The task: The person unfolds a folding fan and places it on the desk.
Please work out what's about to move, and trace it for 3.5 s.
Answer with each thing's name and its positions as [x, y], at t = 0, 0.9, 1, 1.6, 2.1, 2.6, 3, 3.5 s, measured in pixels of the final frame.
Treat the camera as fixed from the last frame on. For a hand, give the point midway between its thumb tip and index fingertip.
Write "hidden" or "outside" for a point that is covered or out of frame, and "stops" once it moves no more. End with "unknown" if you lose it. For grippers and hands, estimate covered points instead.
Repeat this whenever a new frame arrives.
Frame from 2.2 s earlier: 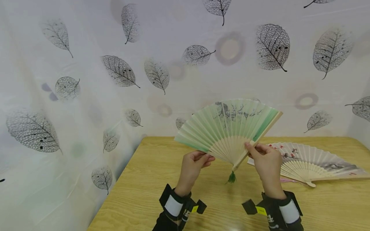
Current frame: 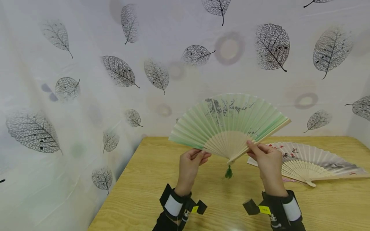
green folding fan: [230, 124] [230, 122] [229, 122] [228, 120] [224, 119] [217, 121] [201, 145] [201, 159]
left hand: [206, 150] [205, 149] [204, 149] [202, 148] [197, 148] [193, 146] [182, 162] [182, 170]
right hand: [251, 145] [252, 144] [252, 143] [251, 144] [249, 145] [237, 145] [216, 161] [214, 170]

